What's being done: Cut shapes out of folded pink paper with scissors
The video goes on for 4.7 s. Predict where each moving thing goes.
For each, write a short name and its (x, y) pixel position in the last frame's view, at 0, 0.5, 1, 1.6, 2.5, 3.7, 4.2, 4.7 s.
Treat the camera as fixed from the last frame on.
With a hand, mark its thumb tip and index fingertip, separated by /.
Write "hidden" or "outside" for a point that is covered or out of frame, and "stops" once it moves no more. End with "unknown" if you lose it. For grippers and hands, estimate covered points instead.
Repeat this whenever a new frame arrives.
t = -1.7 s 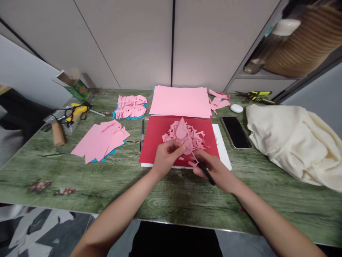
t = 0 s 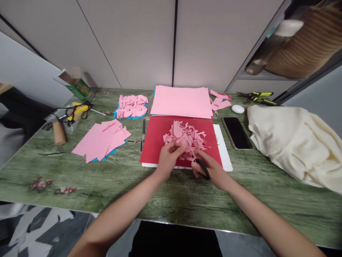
folded pink paper cutout: (181, 137) (179, 139) (180, 139) (179, 139) (179, 144) (177, 147) stops

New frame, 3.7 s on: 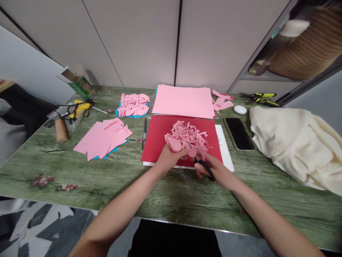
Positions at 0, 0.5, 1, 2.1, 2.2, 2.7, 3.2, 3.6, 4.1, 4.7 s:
black-handled scissors: (201, 163) (201, 163) (200, 162) (223, 138) (222, 136) (218, 138) stops
folded pink paper cutout: (179, 146) (179, 146) (179, 146) (162, 137) (163, 137) (165, 140) (160, 145) (163, 151) (168, 147) (189, 138)
left hand: (190, 149)/(191, 150) (190, 148)/(189, 149) (190, 148)/(189, 149) (174, 134)/(174, 136) (175, 136)/(176, 137) (179, 139)/(179, 140) (173, 143)/(173, 145) (177, 151)/(176, 153) (170, 152)/(161, 139) (194, 142)/(200, 136)
right hand: (193, 165)/(197, 167) (192, 166)/(195, 164) (191, 166)/(195, 164) (220, 137)/(223, 130) (218, 138)/(223, 129) (219, 141)/(224, 136) (218, 143)/(217, 141) (207, 158)/(205, 148) (205, 155)/(202, 164) (193, 136)/(194, 145)

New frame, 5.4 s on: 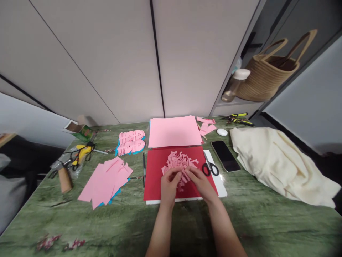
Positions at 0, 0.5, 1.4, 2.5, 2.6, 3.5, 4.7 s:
right hand: (185, 171)/(184, 176) (188, 172)/(185, 176) (186, 174)/(186, 174) (184, 172)/(183, 174) (184, 172)/(183, 174) (189, 167)/(187, 169) (185, 174)/(185, 164)

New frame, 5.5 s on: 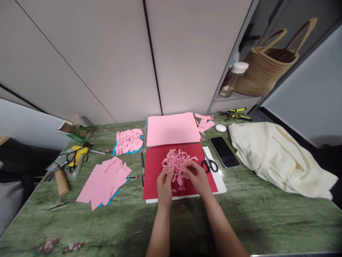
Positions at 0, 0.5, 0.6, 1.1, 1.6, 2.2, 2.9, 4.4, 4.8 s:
folded pink paper cutout: (178, 172) (182, 179) (181, 179) (180, 175) (180, 173) (181, 176) (180, 174) (178, 169) (177, 168)
left hand: (174, 168)/(176, 171) (172, 169)/(174, 172) (173, 168)/(174, 172) (177, 168)/(175, 167) (180, 169)/(175, 167) (179, 169)/(178, 164) (180, 170)/(177, 163) (174, 167)/(171, 162) (174, 168)/(171, 165)
right hand: (183, 168)/(183, 170) (184, 166)/(185, 168) (183, 166)/(184, 168) (185, 164)/(185, 166) (184, 164)/(184, 166) (186, 163)/(186, 164) (185, 165)/(185, 163) (184, 165)/(183, 166) (184, 166)/(182, 166)

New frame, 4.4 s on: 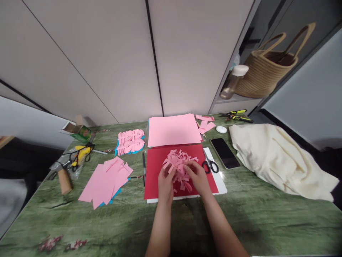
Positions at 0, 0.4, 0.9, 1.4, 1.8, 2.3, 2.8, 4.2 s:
folded pink paper cutout: (179, 169) (178, 168) (182, 169) (182, 171) (182, 174) (182, 165) (180, 167) (172, 165)
left hand: (175, 167)/(172, 162) (175, 168)/(172, 165) (175, 167)/(173, 162) (176, 168)/(175, 163) (176, 166)/(177, 165) (185, 171)/(181, 164) (182, 170)/(179, 164) (180, 169)/(176, 171)
right hand: (185, 166)/(184, 166) (185, 166)/(183, 166) (188, 164)/(186, 164) (187, 164)/(186, 164) (187, 164)/(186, 164) (191, 162)/(190, 162) (192, 161)/(189, 160) (185, 174)/(180, 171)

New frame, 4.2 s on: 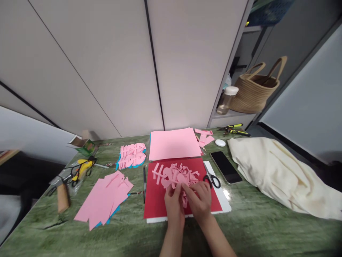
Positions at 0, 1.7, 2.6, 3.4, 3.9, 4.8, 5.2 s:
black-handled scissors: (211, 178) (199, 182) (199, 182) (194, 208) stops
folded pink paper cutout: (173, 178) (178, 179) (180, 179) (174, 178) (174, 178) (177, 180) (179, 180)
left hand: (181, 183)/(177, 186) (184, 183)/(179, 182) (185, 184)/(186, 190) (178, 182)/(179, 189) (177, 182)/(178, 188) (181, 183)/(180, 190) (182, 184)/(181, 190)
right hand: (186, 188)/(181, 185) (191, 186)/(192, 185) (190, 186)/(197, 184) (193, 213)/(196, 220) (193, 212)/(194, 220) (191, 209)/(193, 218) (192, 209)/(193, 218)

